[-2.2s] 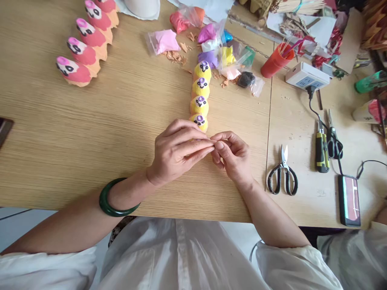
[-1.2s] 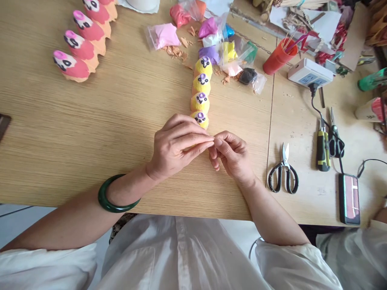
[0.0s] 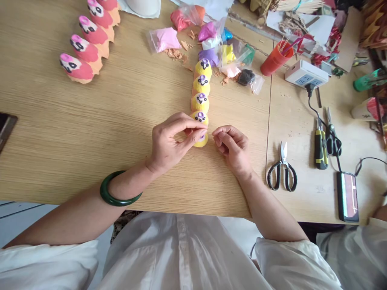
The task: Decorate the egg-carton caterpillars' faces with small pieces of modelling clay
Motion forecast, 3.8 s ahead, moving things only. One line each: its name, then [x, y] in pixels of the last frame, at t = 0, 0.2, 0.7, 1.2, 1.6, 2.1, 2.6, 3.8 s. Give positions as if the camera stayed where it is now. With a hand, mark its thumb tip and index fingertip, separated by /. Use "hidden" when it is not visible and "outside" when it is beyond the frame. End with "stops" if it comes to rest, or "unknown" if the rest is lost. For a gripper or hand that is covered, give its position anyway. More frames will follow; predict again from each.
left hand: [207, 128]/[206, 132] [209, 130]/[204, 135] [210, 134]/[199, 144] [204, 130]/[201, 150] [203, 125]/[201, 145] [204, 127]/[201, 145] [214, 142]/[212, 139] [210, 136]/[216, 132]
right hand: [218, 132]/[214, 136] [218, 131]/[214, 135] [205, 149]/[203, 137] [218, 136]/[212, 152] [218, 133]/[215, 142] [215, 133]/[214, 140] [214, 133]/[213, 149] [216, 130]/[211, 144]

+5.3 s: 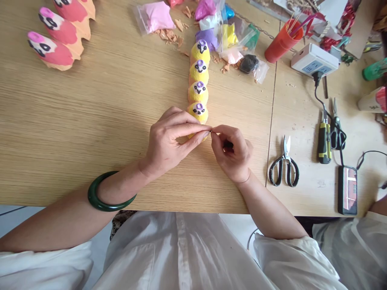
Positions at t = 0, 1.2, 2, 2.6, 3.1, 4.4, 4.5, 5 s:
left hand: [209, 132]/[215, 131] [204, 122]/[204, 129] [208, 134]/[215, 127] [210, 134]/[210, 134] [207, 129]/[211, 130] [206, 129]/[208, 133] [208, 131]/[210, 132] [195, 118]/[198, 114]
right hand: [212, 134]/[210, 133] [212, 127]/[209, 130] [214, 128]/[212, 139] [210, 133]/[210, 143] [212, 129]/[212, 138] [207, 131]/[210, 137] [208, 131]/[210, 136] [203, 134]/[209, 138]

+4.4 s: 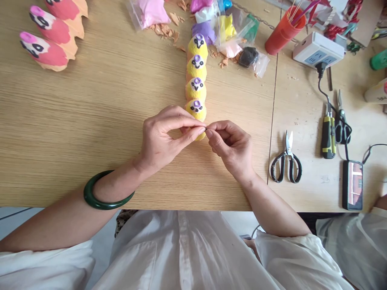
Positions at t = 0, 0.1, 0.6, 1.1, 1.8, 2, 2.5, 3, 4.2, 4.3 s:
lump of black clay: hidden hidden [223, 140] [222, 140] [223, 139] [225, 137] [223, 136] hidden [231, 117] [230, 117]
left hand: [204, 126]/[207, 130] [206, 128]/[208, 130] [192, 115]/[196, 112] [203, 131]/[205, 123] [203, 132]/[204, 126] [203, 132]/[204, 126] [202, 133]/[205, 127] [203, 131]/[205, 126] [206, 136]/[204, 123] [206, 133]/[203, 120]
right hand: [205, 129]/[208, 134] [205, 128]/[209, 134] [201, 132]/[208, 136] [205, 135]/[207, 138] [202, 130]/[209, 135] [205, 126]/[212, 134] [201, 132]/[211, 136] [209, 124]/[210, 132] [233, 100]/[229, 109] [232, 100]/[229, 112]

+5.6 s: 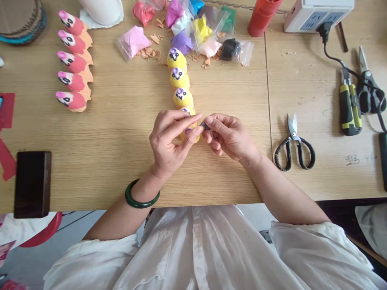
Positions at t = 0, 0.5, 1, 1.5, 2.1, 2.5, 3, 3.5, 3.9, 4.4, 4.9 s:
lump of black clay: [206, 126] hidden hidden hidden hidden [215, 126] [209, 138] [209, 139] [209, 140] [211, 140] [213, 140]
left hand: [200, 128]/[204, 117] [197, 128]/[198, 125] [198, 128]/[202, 125] [194, 125]/[200, 122] [198, 126]/[204, 121] [192, 126]/[199, 120] [197, 129]/[201, 123] [199, 133]/[204, 116] [197, 129]/[195, 130] [198, 130]/[205, 125] [198, 130]/[205, 125]
right hand: [204, 114]/[208, 130] [200, 122]/[203, 132] [200, 122]/[201, 133] [198, 123]/[201, 132] [199, 121]/[203, 132] [209, 110]/[211, 119] [199, 126]/[199, 133] [200, 123]/[204, 133] [198, 125]/[200, 137] [199, 127]/[200, 135] [199, 123]/[203, 137]

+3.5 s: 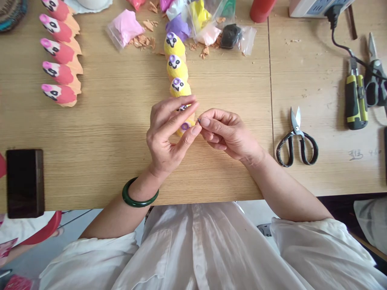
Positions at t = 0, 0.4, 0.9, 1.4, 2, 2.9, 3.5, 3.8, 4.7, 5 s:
left hand: [198, 128]/[203, 109] [195, 124]/[194, 125] [196, 125]/[204, 119] [196, 124]/[204, 119] [195, 124]/[204, 117] [194, 123]/[204, 116] [194, 123]/[202, 120] [195, 124]/[201, 120] [194, 123]/[200, 117] [191, 121]/[198, 118]
right hand: [199, 116]/[203, 128] [196, 118]/[199, 132] [197, 121]/[198, 130] [197, 117]/[202, 132] [197, 119]/[202, 132] [198, 119]/[201, 131] [197, 118]/[198, 130] [196, 119]/[200, 128] [197, 119]/[203, 127] [197, 113]/[200, 120]

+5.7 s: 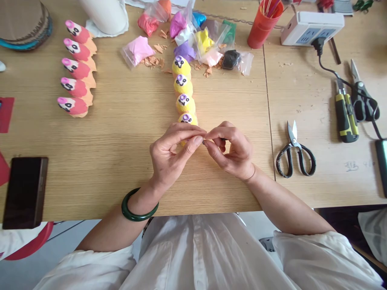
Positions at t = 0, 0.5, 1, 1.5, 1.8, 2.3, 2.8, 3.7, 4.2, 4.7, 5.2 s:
lump of black clay: [223, 141] [224, 140] [226, 139] [223, 139] [222, 138] [225, 132] [222, 134] stops
tiny black clay strip: [204, 139] [203, 141] [206, 138] [205, 137] [203, 137] [206, 131] [204, 134] [202, 133] [202, 133] [184, 137] [183, 141]
left hand: [202, 138]/[205, 137] [203, 138]/[206, 139] [201, 139]/[207, 138] [202, 137]/[206, 140] [200, 136]/[204, 138] [198, 136]/[204, 126] [200, 135]/[208, 132] [198, 132]/[202, 131] [200, 133]/[202, 134] [183, 137]/[183, 138] [184, 142]/[184, 142]
right hand: [204, 144]/[204, 138] [202, 145]/[203, 139] [207, 142]/[206, 141] [205, 140]/[206, 140] [204, 144]/[204, 138] [207, 131]/[211, 133] [205, 133]/[209, 134] [202, 133]/[206, 135] [202, 134]/[204, 136] [205, 123]/[206, 130] [201, 126]/[203, 132]

